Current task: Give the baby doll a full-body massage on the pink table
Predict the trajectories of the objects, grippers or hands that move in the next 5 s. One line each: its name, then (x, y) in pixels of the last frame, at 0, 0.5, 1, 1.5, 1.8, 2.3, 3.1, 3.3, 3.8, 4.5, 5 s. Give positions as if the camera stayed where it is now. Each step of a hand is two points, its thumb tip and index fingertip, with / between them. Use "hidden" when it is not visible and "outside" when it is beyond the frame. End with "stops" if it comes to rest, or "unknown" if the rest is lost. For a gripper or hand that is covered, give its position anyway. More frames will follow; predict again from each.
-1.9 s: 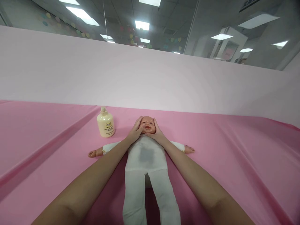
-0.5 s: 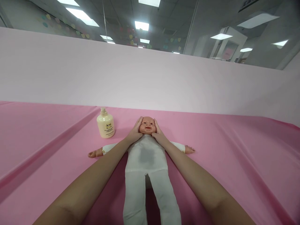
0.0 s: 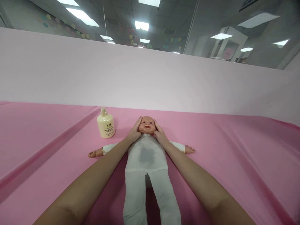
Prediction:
left hand: (142, 132)/(142, 118) (147, 132)/(142, 117) (146, 131)/(142, 117) (145, 128)/(141, 117) (144, 126)/(141, 117) (139, 122)/(142, 117) (138, 121)/(140, 117) (139, 121)/(142, 119) (147, 128)/(144, 118) (147, 129)/(150, 120) (144, 126)/(144, 117)
right hand: (153, 131)/(155, 119) (147, 133)/(156, 119) (148, 131)/(155, 118) (153, 127)/(155, 118) (151, 128)/(153, 118) (155, 125)/(154, 118) (156, 124)/(154, 118) (157, 123)/(153, 120) (148, 132)/(153, 119) (150, 131)/(152, 119) (153, 128)/(153, 119)

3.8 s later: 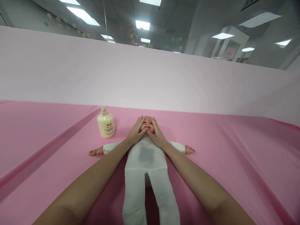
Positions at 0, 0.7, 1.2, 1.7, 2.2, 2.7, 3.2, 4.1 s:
left hand: (147, 128)/(144, 117) (147, 129)/(150, 120) (144, 125)/(144, 117) (139, 123)/(140, 118) (146, 127)/(145, 118) (145, 127)/(149, 121) (145, 127)/(146, 119) (145, 127)/(142, 119)
right hand: (149, 132)/(153, 118) (150, 131)/(152, 118) (153, 128)/(154, 118) (157, 124)/(156, 118) (153, 126)/(152, 119) stops

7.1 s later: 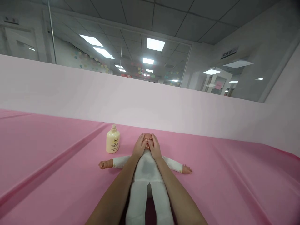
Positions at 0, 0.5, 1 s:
left hand: (146, 139)/(145, 133) (140, 138)/(142, 135) (136, 136)/(142, 135)
right hand: (150, 140)/(153, 133) (146, 148)/(156, 135) (153, 145)/(155, 139)

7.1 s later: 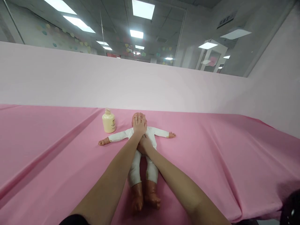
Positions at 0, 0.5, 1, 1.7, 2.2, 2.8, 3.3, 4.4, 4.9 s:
left hand: (146, 123)/(144, 115) (144, 126)/(139, 118) (140, 129)/(135, 124) (147, 146)/(149, 139) (140, 138)/(140, 130) (144, 142)/(146, 132) (146, 151)/(155, 145) (137, 134)/(140, 131) (132, 132)/(133, 128)
right hand: (134, 142)/(133, 135) (133, 143)/(132, 135) (141, 136)/(136, 137) (134, 135)/(131, 134) (140, 130)/(139, 126) (144, 138)/(145, 129) (146, 135)/(140, 127) (143, 127)/(139, 128) (152, 133)/(152, 128)

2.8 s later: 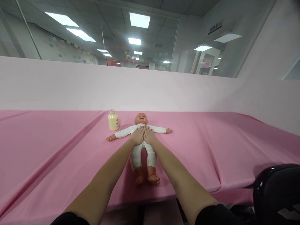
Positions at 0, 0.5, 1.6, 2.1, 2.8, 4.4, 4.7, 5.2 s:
left hand: (144, 136)/(146, 128) (146, 144)/(154, 138) (138, 130)/(141, 127) (134, 129)/(135, 126) (132, 132)/(132, 127) (118, 148)/(122, 142) (119, 141)/(121, 136) (124, 128)/(124, 128)
right hand: (144, 133)/(145, 126) (146, 131)/(141, 124) (143, 124)/(139, 125) (151, 129)/(151, 126) (152, 131)/(153, 126) (156, 139)/(155, 132) (158, 135)/(160, 132) (165, 124)/(170, 121)

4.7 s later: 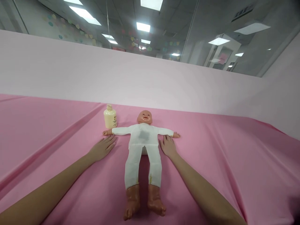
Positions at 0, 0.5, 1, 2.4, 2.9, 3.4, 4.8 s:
left hand: (114, 144)/(117, 137) (122, 128)/(122, 127) unknown
right hand: (161, 139)/(163, 135) (171, 128)/(177, 124) (169, 128)/(178, 124) (165, 130)/(171, 122) (157, 134)/(156, 126) (161, 130)/(162, 123) (161, 129)/(162, 124)

